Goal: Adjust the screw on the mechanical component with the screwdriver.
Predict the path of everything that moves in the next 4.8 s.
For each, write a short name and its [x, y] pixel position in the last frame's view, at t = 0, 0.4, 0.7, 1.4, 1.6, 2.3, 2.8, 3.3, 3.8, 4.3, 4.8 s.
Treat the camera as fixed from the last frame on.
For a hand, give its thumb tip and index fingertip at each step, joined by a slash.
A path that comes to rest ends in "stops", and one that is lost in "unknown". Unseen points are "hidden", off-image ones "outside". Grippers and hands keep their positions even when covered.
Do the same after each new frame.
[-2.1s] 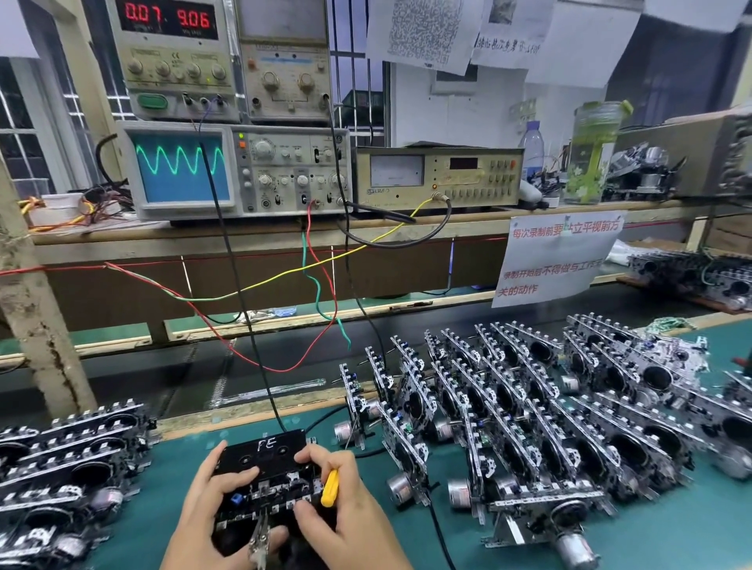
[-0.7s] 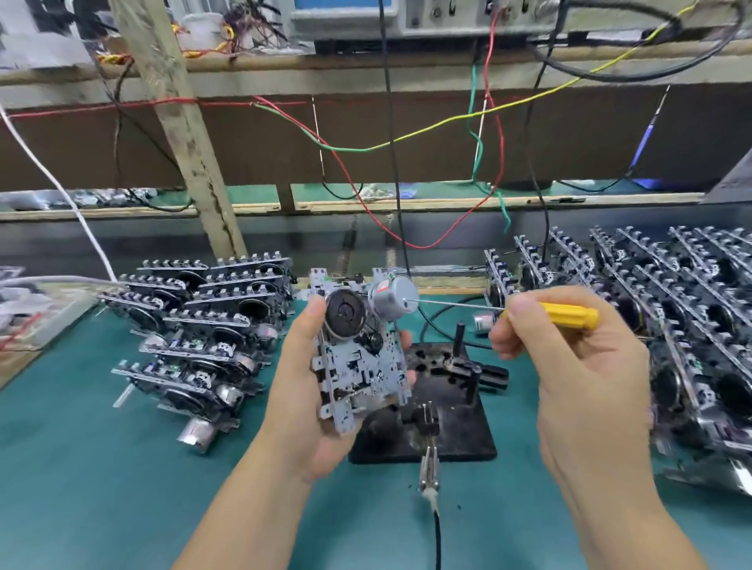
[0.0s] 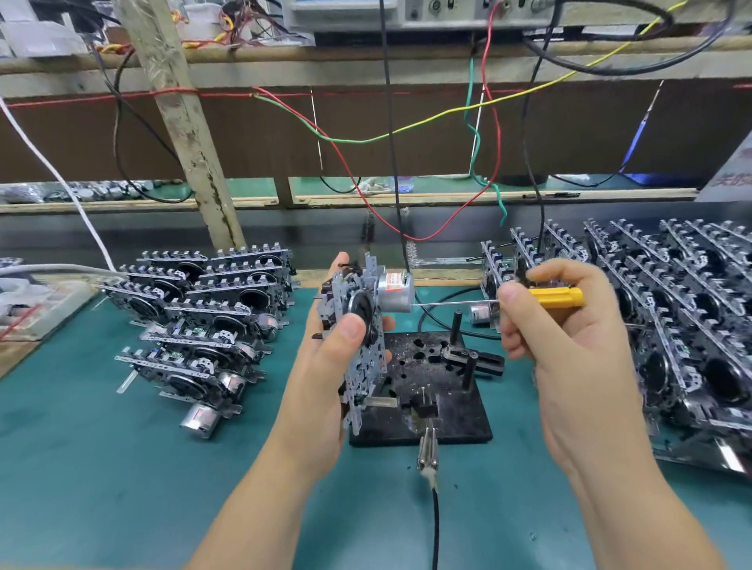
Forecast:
yellow-handled screwdriver: [531, 299] [525, 311] [518, 307] [513, 308] [514, 306] [585, 299] [574, 335] [487, 337] [494, 349] stops
metal cassette mechanism with motor: [358, 335] [354, 339] [353, 338] [349, 332] [349, 332] [365, 278] [436, 350] [420, 347] [423, 351] [418, 351] [416, 354]
black cassette marked FE: [328, 311] [324, 316] [322, 314] [319, 309] [320, 309] [398, 315] [438, 319] [413, 315] stops
metal test probe with black cable: [428, 454] [428, 454] [428, 454] [428, 454] [428, 454] [428, 454] [428, 454] [428, 454] [425, 386] [422, 386] [416, 388]
left hand: [363, 324]/[361, 284] [373, 324]/[357, 282] [365, 326]/[352, 286] [362, 318]/[348, 281] [361, 315]/[349, 279] [398, 299]/[362, 221] [458, 372]/[449, 283] [415, 350]/[407, 297] [433, 397]/[419, 337] [432, 388]/[412, 329] [430, 394]/[413, 335]
right hand: [507, 288]/[525, 285] [516, 292]/[521, 312] [505, 296]/[511, 300] [513, 298]/[506, 305] [515, 297]/[508, 307] [572, 286]/[588, 295] [555, 311]/[531, 322] [464, 350]/[442, 327] [454, 379]/[445, 322] [442, 375]/[442, 327] [441, 373]/[445, 325]

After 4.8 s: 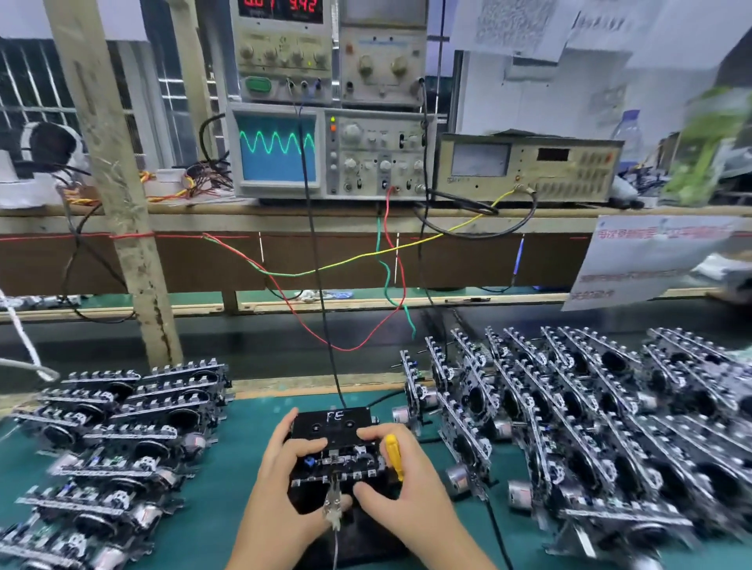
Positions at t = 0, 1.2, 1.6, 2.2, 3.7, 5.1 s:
yellow-handled screwdriver: [395, 458] [408, 459] [408, 460] [409, 461] [402, 461] [386, 398]
metal cassette mechanism with motor: [335, 467] [338, 465] [337, 466] [339, 465] [338, 464] [345, 414]
metal test probe with black cable: [334, 503] [334, 504] [334, 505] [336, 505] [335, 505] [338, 568]
left hand: [350, 507]/[333, 448] [354, 511]/[335, 448] [352, 510]/[336, 446] [355, 514]/[337, 448] [354, 513]/[337, 444] [318, 426]/[320, 396]
right hand: [356, 485]/[357, 437] [383, 454]/[368, 433] [382, 456]/[367, 432] [389, 450]/[370, 431] [362, 477]/[363, 433] [353, 421]/[373, 410]

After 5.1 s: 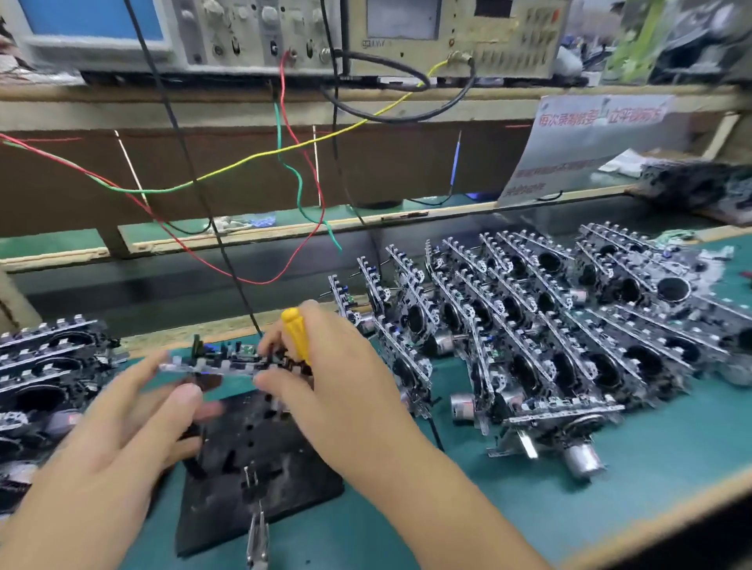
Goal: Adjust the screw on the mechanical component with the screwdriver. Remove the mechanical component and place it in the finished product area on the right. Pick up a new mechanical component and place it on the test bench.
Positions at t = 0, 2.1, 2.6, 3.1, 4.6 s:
yellow-handled screwdriver: [297, 335] [48, 504] outside [282, 325] [305, 343]
metal cassette mechanism with motor: hidden outside outside [213, 366] [239, 406]
left hand: [189, 390]/[203, 346] outside outside [186, 379]/[160, 373] [196, 477]/[154, 398]
right hand: [255, 371]/[281, 352] outside outside [282, 374]/[261, 340] [301, 436]/[293, 360]

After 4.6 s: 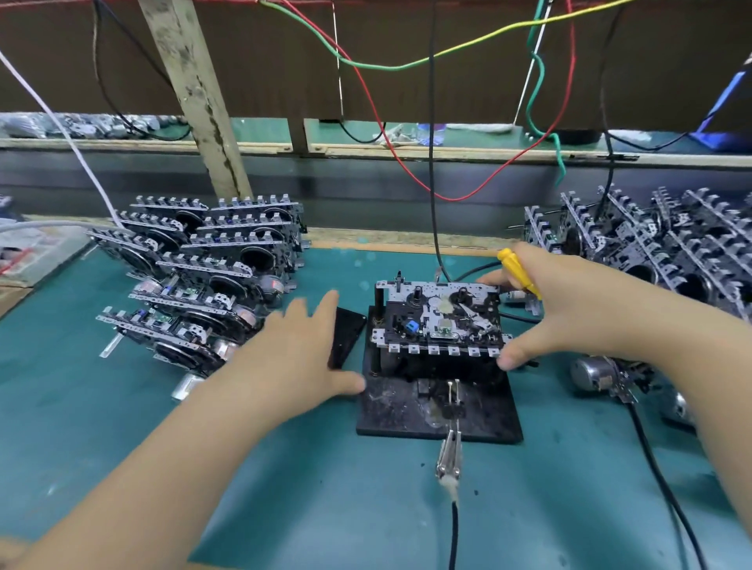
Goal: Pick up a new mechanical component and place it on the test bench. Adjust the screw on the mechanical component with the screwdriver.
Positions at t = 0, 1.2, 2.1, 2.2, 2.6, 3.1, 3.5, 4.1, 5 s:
yellow-handled screwdriver: [518, 273] [553, 292] [557, 303] [554, 313] [562, 292] [563, 234] [494, 246] [494, 239] [487, 239]
metal cassette mechanism with motor: [439, 320] [455, 336] [448, 339] [448, 344] [453, 331] [451, 332] [446, 337] stops
black cassette marked FE: [343, 335] [442, 288] [439, 289] [437, 302] [438, 299] [441, 293] [440, 287] stops
metal test probe with black cable: [449, 458] [449, 458] [451, 386] [450, 396] [450, 381] stops
left hand: [369, 371]/[338, 288] [425, 344]/[442, 296] [454, 384]/[448, 321] [460, 395]/[451, 329] [473, 385]/[448, 304] [457, 376]/[446, 307] [453, 379]/[445, 311] stops
right hand: [488, 370]/[498, 288] [503, 290]/[504, 304] [505, 302]/[496, 310] [503, 307]/[489, 314] [516, 295]/[488, 295] [515, 251]/[525, 249] [465, 263]/[480, 251] [463, 255]/[480, 245] [456, 254]/[476, 242]

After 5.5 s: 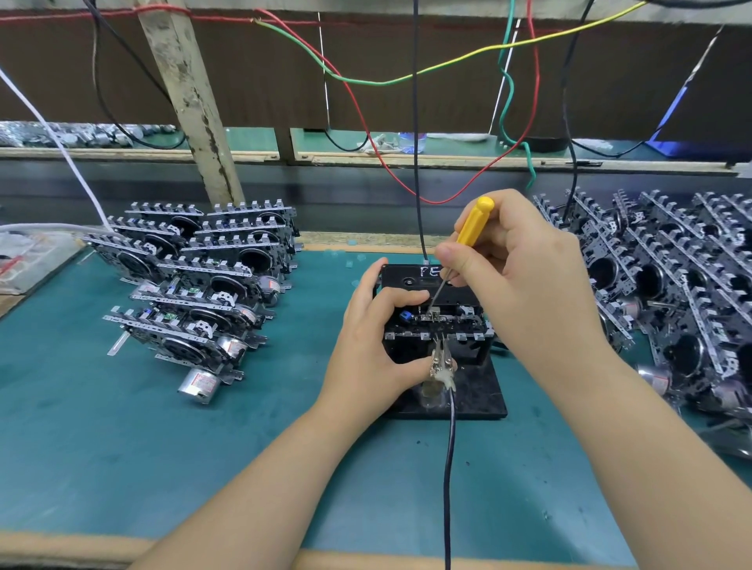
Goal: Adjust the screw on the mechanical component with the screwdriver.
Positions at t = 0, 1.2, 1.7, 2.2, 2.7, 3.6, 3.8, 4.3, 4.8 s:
yellow-handled screwdriver: [469, 233] [456, 224] [465, 234] [465, 237] [465, 235] [452, 231] [457, 234] [465, 236] [466, 235]
right hand: [442, 245]/[461, 238] [433, 242]/[445, 208] [447, 244]/[461, 215] [446, 256]/[457, 214] [443, 252]/[457, 215] [428, 252]/[434, 196] [439, 255]/[443, 201] [444, 254]/[459, 208] [446, 252]/[460, 208]

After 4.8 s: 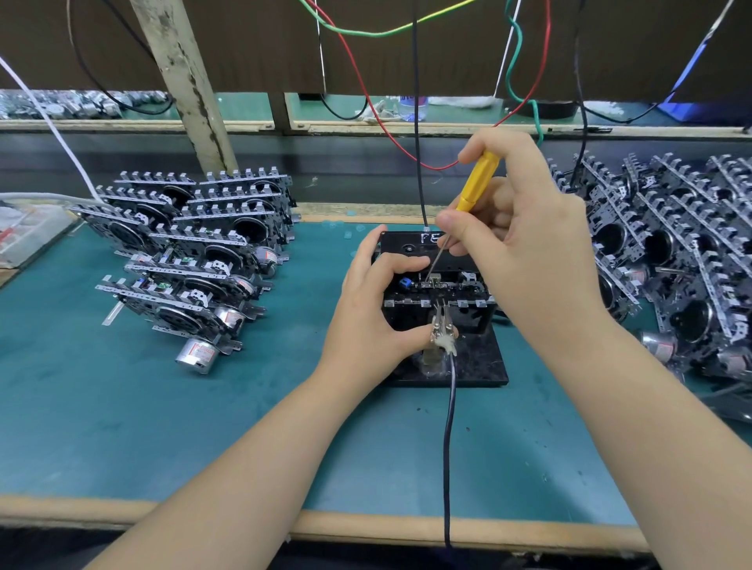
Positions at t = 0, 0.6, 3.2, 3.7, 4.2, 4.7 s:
yellow-handled screwdriver: [470, 194] [465, 191] [447, 191] [448, 188] [556, 182] [514, 282]
right hand: [448, 213]/[464, 165] [438, 214]/[458, 166] [432, 189]/[419, 159] [445, 187]/[417, 151] [532, 169]/[493, 189] [471, 310]/[479, 251]

